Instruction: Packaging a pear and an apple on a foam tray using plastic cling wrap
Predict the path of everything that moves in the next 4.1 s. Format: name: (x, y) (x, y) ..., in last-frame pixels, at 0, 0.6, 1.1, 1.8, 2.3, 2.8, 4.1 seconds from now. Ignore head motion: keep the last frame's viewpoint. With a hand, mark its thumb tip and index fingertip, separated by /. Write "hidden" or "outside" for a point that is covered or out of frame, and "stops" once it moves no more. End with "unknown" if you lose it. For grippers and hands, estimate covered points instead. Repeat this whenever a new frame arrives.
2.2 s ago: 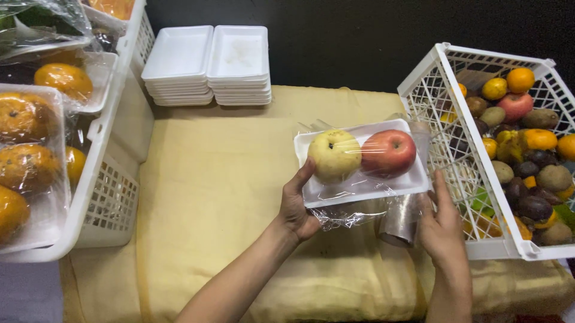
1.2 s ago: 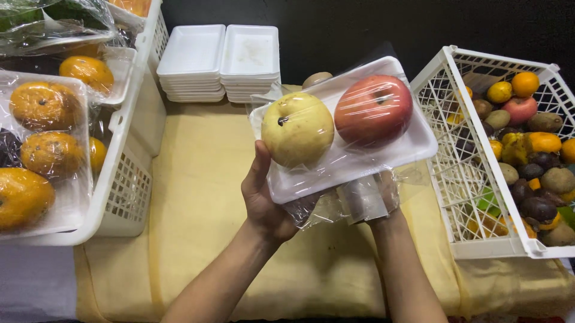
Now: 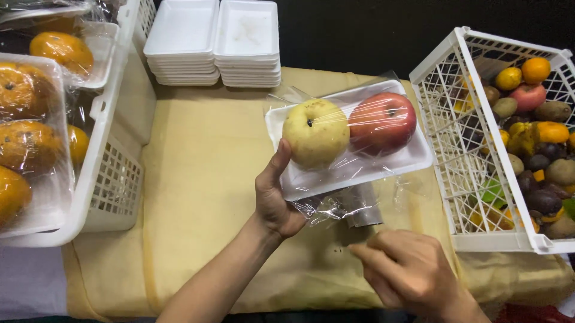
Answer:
white foam tray with pear and apple: (349, 140) (346, 131) (329, 131) (327, 132) (332, 136) (331, 129) (332, 126)
roll of plastic cling wrap: (355, 172) (354, 167) (328, 167) (328, 167) (323, 171) (316, 174) (316, 174)
left hand: (287, 144)/(327, 136) (276, 130)/(319, 117) (277, 130)/(310, 114) (276, 132)/(310, 121) (273, 136)/(313, 125) (269, 129)/(307, 114) (266, 130)/(307, 118)
right hand: (364, 253)/(349, 247) (370, 216)/(367, 219) (338, 204)/(339, 206) (334, 215)/(344, 214) (332, 227)/(342, 224) (390, 168)/(381, 160) (419, 121)/(346, 113)

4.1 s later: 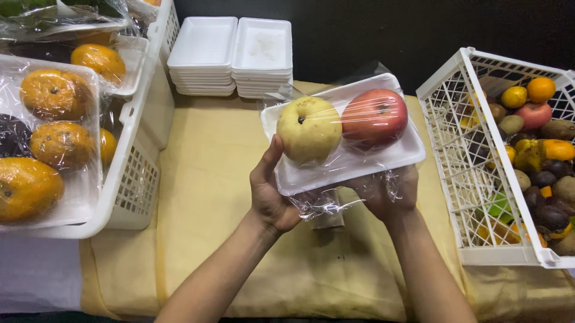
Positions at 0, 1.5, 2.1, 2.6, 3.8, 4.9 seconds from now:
white foam tray with pear and apple: (342, 135) (332, 140) (330, 123) (373, 149) (349, 170) (349, 170)
roll of plastic cling wrap: (323, 179) (323, 179) (319, 181) (271, 147) (275, 153) (272, 155)
left hand: (281, 137)/(319, 126) (279, 131)/(301, 124) (276, 151)/(290, 149) (277, 148)/(253, 125) (293, 156)/(257, 128) (286, 149)/(256, 134)
right hand: (425, 131)/(356, 122) (398, 128)/(359, 124) (391, 102)/(355, 100) (422, 144)/(398, 131) (295, 219)/(288, 209) (295, 230)/(307, 237)

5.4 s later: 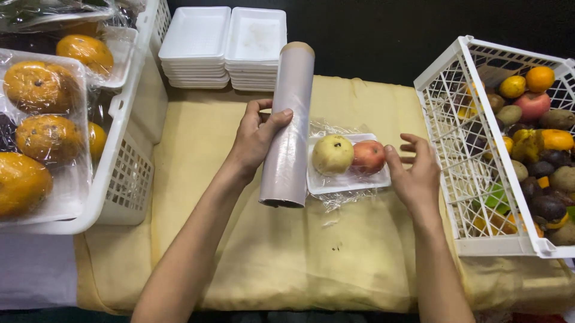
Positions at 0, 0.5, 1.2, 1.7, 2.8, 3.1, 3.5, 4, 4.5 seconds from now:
white foam tray with pear and apple: (349, 163) (332, 161) (303, 169) stops
roll of plastic cling wrap: (289, 126) (309, 102) (287, 131) (308, 130) (391, 160) (401, 164) (398, 164) (396, 163) (394, 158)
left hand: (289, 109)/(275, 105) (310, 83)/(302, 82) (264, 118)/(271, 105) (279, 140)/(287, 113) (293, 150)/(303, 132) (295, 151)/(304, 132) (353, 160)/(365, 138) (365, 168)/(381, 170) (367, 165)/(370, 167)
right hand: (385, 149)/(399, 141) (361, 147)/(363, 143) (286, 134)/(289, 132) (304, 131)/(309, 129) (381, 153)/(399, 132) (392, 157)/(411, 131) (397, 157)/(404, 134) (393, 168)/(392, 165) (388, 181)/(381, 172)

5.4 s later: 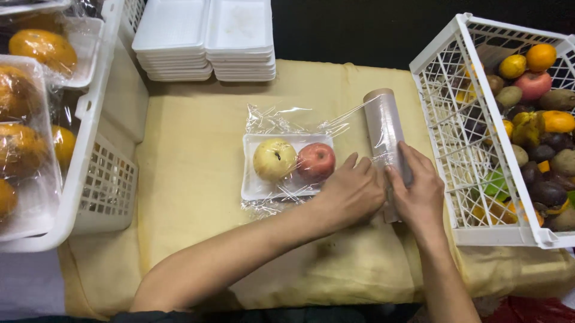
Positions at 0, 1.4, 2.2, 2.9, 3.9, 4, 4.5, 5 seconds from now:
white foam tray with pear and apple: (289, 167) (289, 167) (289, 167) (289, 167) (301, 162) (298, 160) (304, 160) (306, 159)
roll of plastic cling wrap: (389, 155) (389, 157) (392, 157) (391, 157) (425, 156) (419, 155) (433, 160) (433, 160)
left hand: (380, 203)/(374, 182) (396, 296)/(389, 291) (370, 114)/(371, 123) (376, 113)/(380, 118) (342, 76)/(342, 66) (334, 76)/(339, 68) (333, 102)/(320, 109) (324, 93)/(320, 98)
right hand: (391, 172)/(401, 143) (391, 168)/(398, 144) (389, 170)/(395, 140) (388, 170)/(393, 141) (425, 168)/(428, 141) (424, 170)/(426, 142) (345, 133)/(347, 133) (378, 127)/(378, 123)

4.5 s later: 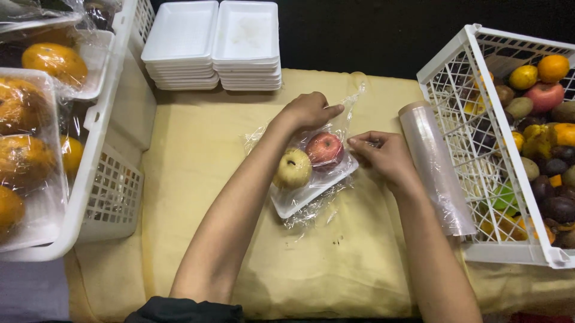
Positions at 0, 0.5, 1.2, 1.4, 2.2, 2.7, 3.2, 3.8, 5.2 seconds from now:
white foam tray with pear and apple: (307, 167) (309, 166) (307, 167) (307, 168) (314, 171) (312, 172) (311, 174) (320, 185) (329, 189)
left hand: (338, 109)/(325, 116) (329, 100)/(325, 105) (321, 91)/(317, 97) (324, 96)/(317, 101) (326, 98)/(327, 108) (315, 108)/(322, 115) (319, 108)/(320, 119) (323, 117)/(309, 122) (294, 128)/(301, 129)
right hand: (350, 141)/(352, 140) (383, 136)/(383, 132) (370, 152)/(374, 148) (368, 139)/(369, 143) (373, 146)/(374, 152) (368, 155)/(375, 150) (372, 133)/(364, 118) (326, 167)/(339, 139) (349, 154)/(343, 149)

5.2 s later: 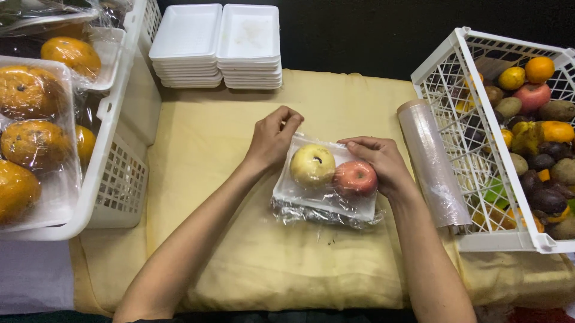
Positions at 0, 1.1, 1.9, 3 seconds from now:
white foam tray with pear and apple: (329, 178) (333, 163) (330, 162) (61, 70)
left hand: (296, 120)/(303, 122) (300, 177)/(297, 181) (303, 183)/(293, 152) outside
right hand: (347, 146)/(342, 142) (350, 199)/(350, 199) (353, 196)/(382, 154) (220, 115)/(227, 38)

